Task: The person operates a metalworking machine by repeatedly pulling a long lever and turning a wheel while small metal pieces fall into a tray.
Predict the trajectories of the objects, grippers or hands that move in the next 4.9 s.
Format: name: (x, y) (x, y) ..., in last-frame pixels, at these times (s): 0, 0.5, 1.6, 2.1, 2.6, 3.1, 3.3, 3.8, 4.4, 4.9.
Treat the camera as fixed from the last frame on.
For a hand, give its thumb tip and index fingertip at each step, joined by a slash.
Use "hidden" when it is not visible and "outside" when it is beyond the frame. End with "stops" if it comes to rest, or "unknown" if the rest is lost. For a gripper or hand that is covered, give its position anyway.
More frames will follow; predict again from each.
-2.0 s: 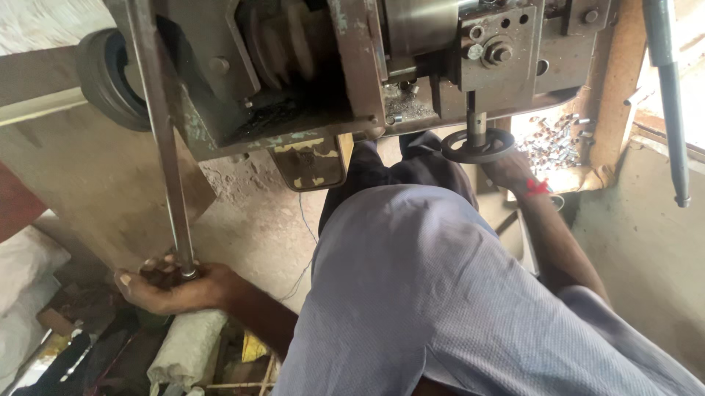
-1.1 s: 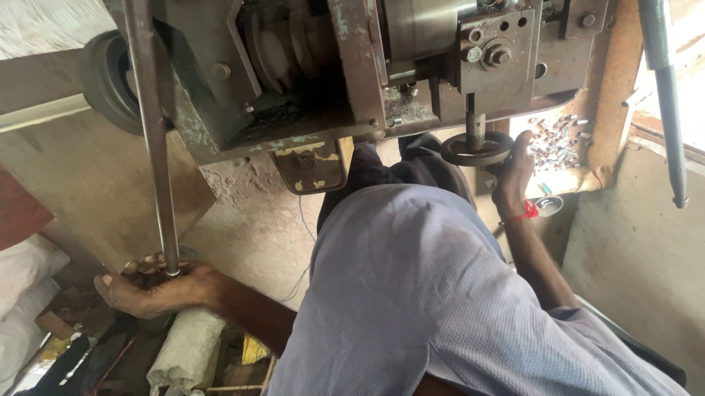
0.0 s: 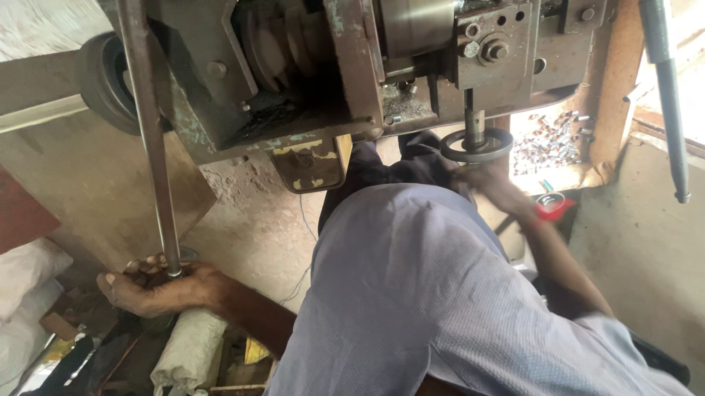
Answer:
right hand: (470, 176)/(456, 177) (451, 165)/(447, 159) (532, 133)/(493, 153) (499, 171)/(483, 175) (454, 161)/(454, 150) (483, 154)/(473, 153) (538, 135)/(494, 137) (523, 136)/(490, 151) (462, 168)/(455, 157) (474, 165)/(458, 166)

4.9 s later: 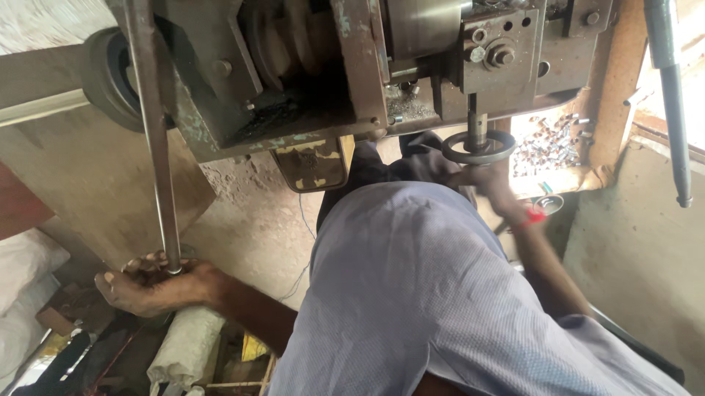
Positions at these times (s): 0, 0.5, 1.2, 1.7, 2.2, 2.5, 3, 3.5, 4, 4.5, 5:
long steel lever: (156, 132) (169, 138) (172, 133) (152, 132) (156, 125) (160, 126) (157, 127) (158, 127) (173, 128) (157, 126) (160, 127)
left hand: (108, 279)/(96, 270) (172, 260)/(141, 275) (178, 261)/(147, 271) (106, 294)/(96, 281) (145, 277)/(113, 280) (115, 282)/(104, 271) (116, 283)/(105, 274) (114, 281)/(103, 269) (133, 288)/(134, 269) (110, 283)/(103, 271) (114, 282)/(106, 270)
right hand: (473, 165)/(457, 167) (463, 148)/(463, 144) (452, 152)/(457, 142) (438, 169)/(439, 165) (472, 159)/(470, 150) (540, 133)/(508, 158) (541, 131)/(497, 152) (495, 158)/(481, 154) (452, 152)/(453, 148) (448, 159)/(448, 150) (538, 132)/(495, 142)

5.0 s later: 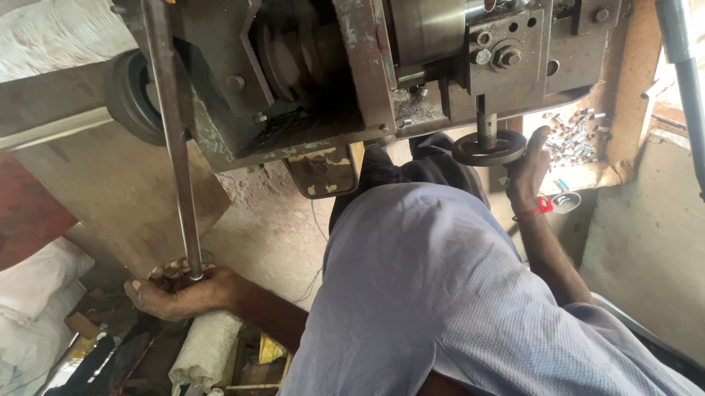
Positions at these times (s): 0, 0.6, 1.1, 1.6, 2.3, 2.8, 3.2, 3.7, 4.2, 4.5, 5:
left hand: (135, 288)/(128, 276) (138, 286)/(130, 276) (135, 292)/(131, 277) (134, 290)/(131, 275) (131, 290)/(123, 280) (135, 291)/(128, 279) (133, 291)/(124, 280) (157, 295)/(154, 277) (129, 291)/(125, 278) stops
right hand: (550, 132)/(506, 142) (490, 149)/(488, 147) (465, 173)/(460, 159) (453, 172)/(454, 160) (544, 134)/(502, 139) (548, 132)/(510, 158) (459, 156)/(459, 149) (473, 157)/(467, 150) (499, 152)/(491, 147) (498, 148)/(479, 153) (548, 132)/(506, 152)

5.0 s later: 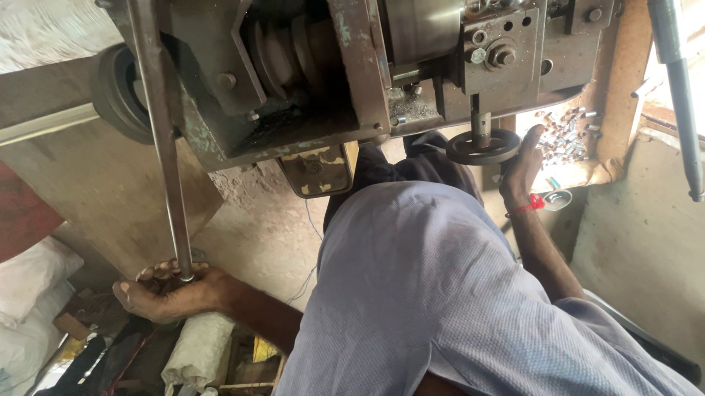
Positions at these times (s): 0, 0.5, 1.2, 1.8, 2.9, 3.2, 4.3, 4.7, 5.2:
long steel lever: (164, 137) (166, 142) (164, 140) (162, 138) (166, 136) (162, 137) (183, 134) (176, 136) (184, 137)
left hand: (126, 288)/(118, 278) (126, 289)/(120, 276) (132, 292)/(122, 278) (120, 290)/(114, 277) (128, 288)/(119, 276) (129, 290)/(117, 278) (199, 268)/(168, 284) (155, 297)/(147, 276) (200, 272)/(170, 290)
right hand: (544, 130)/(502, 149) (472, 145)/(472, 146) (451, 157)/(453, 151) (521, 142)/(494, 141) (464, 159)/(464, 153) (505, 164)/(496, 173) (459, 155)/(452, 145) (452, 158)/(453, 147) (452, 158)/(450, 145)

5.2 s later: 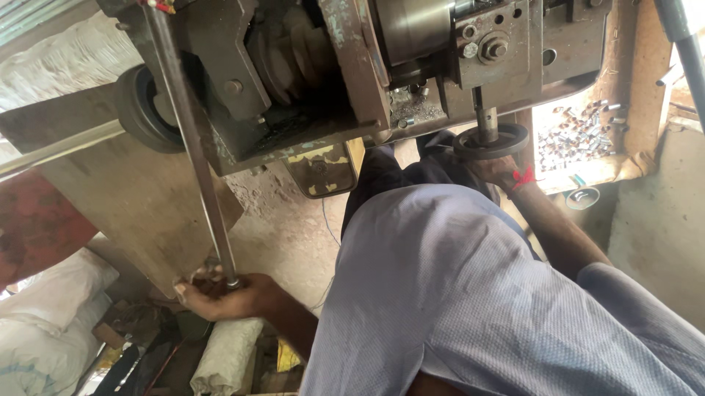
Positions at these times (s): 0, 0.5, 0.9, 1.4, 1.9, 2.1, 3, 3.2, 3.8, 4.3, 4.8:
long steel lever: (194, 146) (188, 144) (179, 147) (180, 150) (179, 149) (178, 149) (181, 144) (178, 149) (180, 152) (181, 150) (131, 254)
black handwheel: (490, 140) (493, 139) (494, 139) (495, 138) (493, 139) (493, 140) (493, 146) (488, 143) (486, 142) (474, 143) (459, 161)
left hand: (211, 273)/(183, 290) (166, 296)/(165, 277) (147, 293)/(145, 281) (148, 294)/(146, 281) (150, 291)/(144, 280) (146, 291)/(143, 279) (144, 289)/(137, 278) (146, 289)/(139, 280) (150, 289)/(153, 278) (176, 279)/(183, 268) (174, 333)/(176, 324)
right hand: (462, 157)/(459, 144) (459, 155)/(456, 144) (512, 150)/(505, 151) (546, 130)/(511, 143) (558, 124)/(523, 160) (558, 122)/(523, 157) (491, 146)/(489, 142) (489, 170)/(482, 168) (494, 148)/(485, 143) (458, 170)/(455, 149) (459, 38)/(463, 34)

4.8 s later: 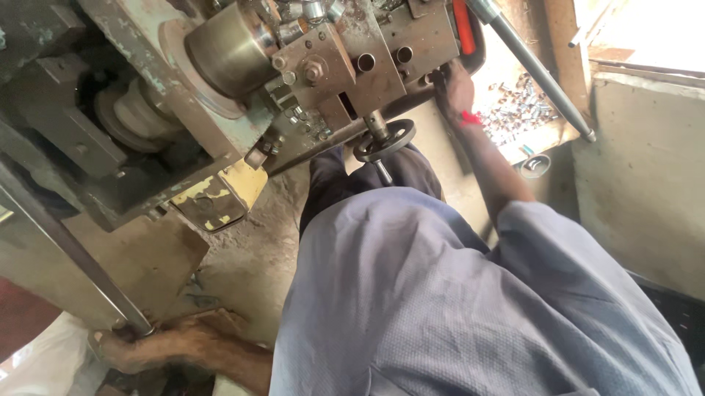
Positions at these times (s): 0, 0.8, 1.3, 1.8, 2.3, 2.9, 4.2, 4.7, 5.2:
long steel lever: (61, 236) (138, 153) (152, 156) (157, 166) (156, 165) (153, 151) (150, 154) (141, 140) (137, 120)
black handwheel: (384, 140) (384, 140) (384, 140) (384, 140) (384, 140) (384, 140) (464, 158) (460, 165) (455, 171)
short metal rod: hidden (524, 146) (610, 48) hidden hidden (528, 146) hidden hidden hidden
left hand: (95, 335)/(100, 325) (123, 264)/(120, 258) (128, 256)/(123, 247) (136, 262)/(134, 254) (136, 263)/(133, 253) (143, 255)/(139, 247) (104, 316)/(113, 297) (85, 298)/(93, 279) (66, 283)/(73, 263)
right hand: (435, 72)/(438, 70) (511, 161)/(513, 150) (590, 71)/(595, 37) (515, 13)/(518, 10) (486, 9)/outside (513, 157)/(516, 169) (463, 184)/(452, 188) (455, 189)/(449, 188) (421, 189)/(425, 179)

